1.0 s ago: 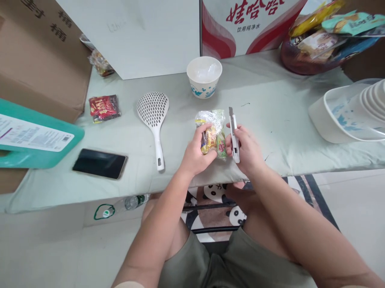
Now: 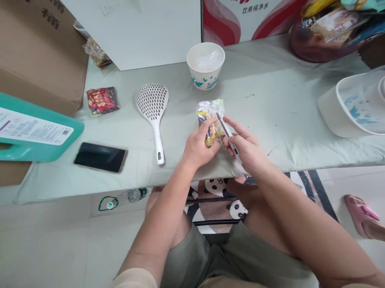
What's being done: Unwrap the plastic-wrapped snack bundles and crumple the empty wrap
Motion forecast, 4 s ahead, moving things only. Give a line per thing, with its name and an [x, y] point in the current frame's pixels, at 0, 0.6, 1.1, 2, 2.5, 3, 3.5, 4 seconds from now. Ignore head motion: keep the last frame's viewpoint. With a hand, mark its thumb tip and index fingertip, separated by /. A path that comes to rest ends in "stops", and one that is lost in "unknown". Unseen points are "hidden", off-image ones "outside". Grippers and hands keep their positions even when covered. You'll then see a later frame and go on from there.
white utility knife: [229, 137] [225, 140] [225, 141] [222, 141] [220, 143] [215, 142] [213, 143] [221, 140]
bundle of colorful snack packets: [211, 126] [206, 123] [205, 123] [201, 118] [197, 115] [195, 114] [189, 113] [186, 111]
clear plastic wrap: [211, 119] [205, 118] [204, 117] [200, 113] [196, 111] [194, 111] [188, 109] [185, 108]
left hand: [215, 141]/[217, 121] [212, 137]/[212, 118] [212, 136]/[210, 117] [209, 132]/[202, 112] [206, 127]/[197, 110] [202, 120]/[190, 109] [194, 116]/[180, 105] [191, 114]/[176, 105]
right hand: [228, 140]/[221, 119] [225, 142]/[217, 121] [224, 142]/[216, 121] [221, 146]/[212, 124] [222, 149]/[212, 126] [217, 150]/[206, 129] [218, 150]/[206, 132] [220, 147]/[211, 130]

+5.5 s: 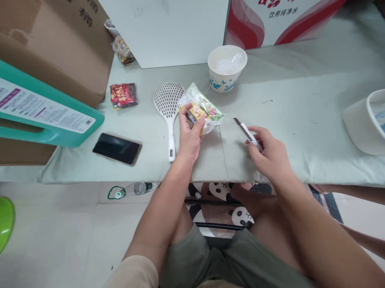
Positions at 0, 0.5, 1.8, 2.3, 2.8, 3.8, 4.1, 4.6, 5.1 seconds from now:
white utility knife: [250, 136] [265, 126] [271, 132] stops
bundle of colorful snack packets: [200, 111] [223, 130] [226, 150] [225, 134] [218, 129] [224, 128] [224, 128] [214, 127] [209, 123]
clear plastic wrap: [200, 108] [225, 126] [237, 142] [229, 124] [219, 118] [224, 117] [224, 117] [223, 124] [217, 121]
left hand: [205, 114]/[192, 103] [224, 143]/[211, 109] [223, 153]/[229, 129] [222, 140]/[218, 125] [219, 131]/[213, 123] [226, 135]/[217, 119] [228, 137]/[216, 119] [215, 128]/[205, 118] [219, 133]/[199, 113]
right hand: [250, 145]/[243, 131] [263, 132]/[267, 118] [271, 120]/[268, 126] [272, 125]/[271, 122] [225, 147]/[221, 149] [225, 144]/[229, 147] [227, 143]/[230, 149] [241, 135]/[245, 142] [238, 137]/[242, 143]

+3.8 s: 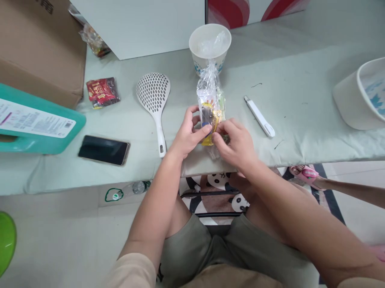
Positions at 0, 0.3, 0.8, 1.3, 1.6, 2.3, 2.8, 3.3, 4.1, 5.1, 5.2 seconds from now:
bundle of colorful snack packets: [211, 118] [211, 118] [202, 118] [195, 114] [191, 114] [197, 112] [191, 114] [211, 123] [211, 122] [222, 125] [224, 122]
clear plastic wrap: [211, 106] [211, 106] [209, 113] [204, 111] [201, 112] [204, 108] [205, 111] [217, 119] [216, 119] [208, 120] [211, 122]
left hand: [213, 125]/[204, 109] [216, 127]/[203, 109] [201, 119]/[192, 109] [206, 124]/[185, 105] [199, 119]/[181, 103] [215, 122]/[179, 100] [204, 121]/[176, 101] [219, 140]/[200, 104] [218, 132]/[201, 103] [193, 123]/[207, 117] [197, 126]/[211, 117]
right hand: [214, 135]/[218, 138] [216, 134]/[220, 139] [229, 124]/[234, 130] [226, 126]/[231, 132] [228, 123]/[236, 129] [211, 138]/[216, 139] [236, 122]/[240, 116] [228, 122]/[240, 110] [228, 128]/[229, 122] [209, 130]/[219, 110] [216, 124]/[224, 107]

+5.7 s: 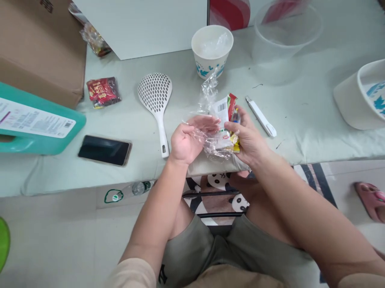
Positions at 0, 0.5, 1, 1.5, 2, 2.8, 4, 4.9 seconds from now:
bundle of colorful snack packets: [227, 123] [235, 116] [254, 104] outside [277, 35] stops
clear plastic wrap: [209, 122] [195, 114] [190, 118] [193, 116] [200, 113] [200, 144] [203, 158] [196, 153]
left hand: [194, 125]/[208, 119] [168, 118]/[175, 112] [162, 117]/[170, 110] [166, 115]/[174, 108] [173, 111]/[181, 105] [178, 120]/[194, 113] [198, 133]/[198, 125] [182, 125]/[178, 122]
right hand: [224, 124]/[233, 104] [237, 118]/[243, 98] [253, 106]/[268, 84] outside outside [221, 126]/[221, 121] [226, 125]/[230, 132] [225, 124]/[226, 129]

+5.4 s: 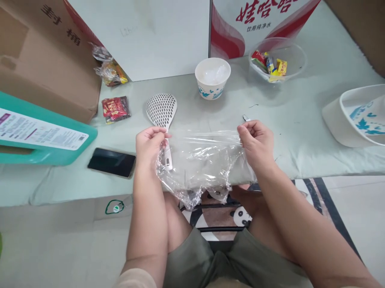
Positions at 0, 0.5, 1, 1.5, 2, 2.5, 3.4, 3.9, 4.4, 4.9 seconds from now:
clear plastic wrap: [202, 163] [197, 147] [218, 121] [221, 124] [214, 126] [208, 123] [202, 124] [193, 123] [198, 146] [189, 163]
left hand: [165, 136]/[166, 132] [153, 125]/[144, 122] [200, 148]/[202, 140] [195, 137]/[186, 125] [167, 124]/[174, 126] [156, 126]/[166, 125] [154, 126]/[163, 122] [140, 124]/[147, 122] [145, 123]/[160, 119] [159, 126]/[175, 120]
right hand: [237, 126]/[241, 131] [215, 140]/[226, 120] [242, 117]/[249, 113] [241, 119]/[246, 117] [254, 120]/[258, 117] [234, 139]/[253, 123] [212, 149]/[210, 152] [210, 165]/[207, 167] [244, 128]/[245, 123] [210, 162]/[205, 136]

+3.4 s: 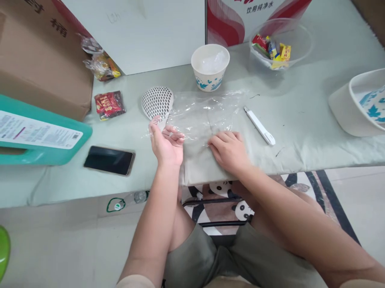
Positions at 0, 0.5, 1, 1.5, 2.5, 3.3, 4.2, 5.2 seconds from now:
clear plastic wrap: [200, 117] [190, 116] [196, 140] [187, 158] [207, 138] [230, 235] outside outside
left hand: [149, 120]/[158, 116] [133, 118]/[141, 116] [138, 117]/[155, 113] [153, 119]/[171, 114] [176, 135]/[182, 126] [171, 213]/[174, 221] [159, 268]/[161, 273] outside
right hand: [211, 143]/[210, 147] [210, 159]/[207, 162] [245, 119]/[246, 114] [209, 156]/[203, 129] [236, 121]/[238, 109] [281, 262]/[280, 221] outside/[258, 233] outside

